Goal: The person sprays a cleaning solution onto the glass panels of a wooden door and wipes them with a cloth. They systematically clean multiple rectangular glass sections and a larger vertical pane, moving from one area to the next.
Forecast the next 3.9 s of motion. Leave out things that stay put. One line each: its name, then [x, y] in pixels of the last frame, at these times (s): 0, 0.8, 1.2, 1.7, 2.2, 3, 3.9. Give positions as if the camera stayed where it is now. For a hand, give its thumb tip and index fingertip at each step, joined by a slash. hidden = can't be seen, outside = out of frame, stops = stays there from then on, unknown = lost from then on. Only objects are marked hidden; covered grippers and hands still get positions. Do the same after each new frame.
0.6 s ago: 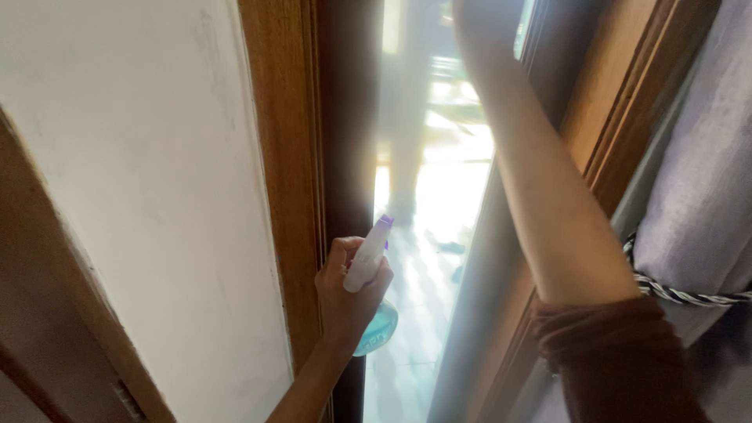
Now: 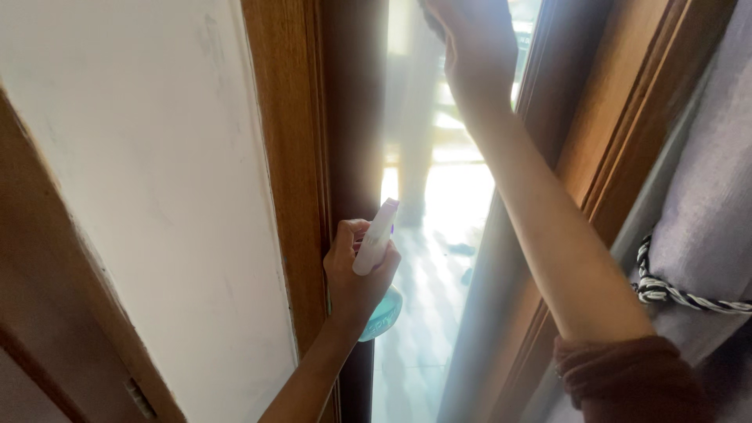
spray bottle with purple nozzle and blue liquid: [376, 273] [394, 318] [410, 362] [411, 370] [413, 405] [398, 417] outside
small dark gray cloth: [434, 20] [501, 122] [458, 303] [442, 192] [413, 345] [451, 307] outside
left hand: [390, 241]/[373, 227] [417, 300]/[389, 276] [427, 345]/[414, 334] [424, 363]/[412, 350] [417, 406]/[408, 388] [401, 422]/[393, 406] outside
right hand: [451, 29]/outside [512, 147]/[502, 135] [470, 309]/[452, 304] [452, 211]/[444, 202] [421, 353]/[409, 346] [462, 326]/[446, 317] outside

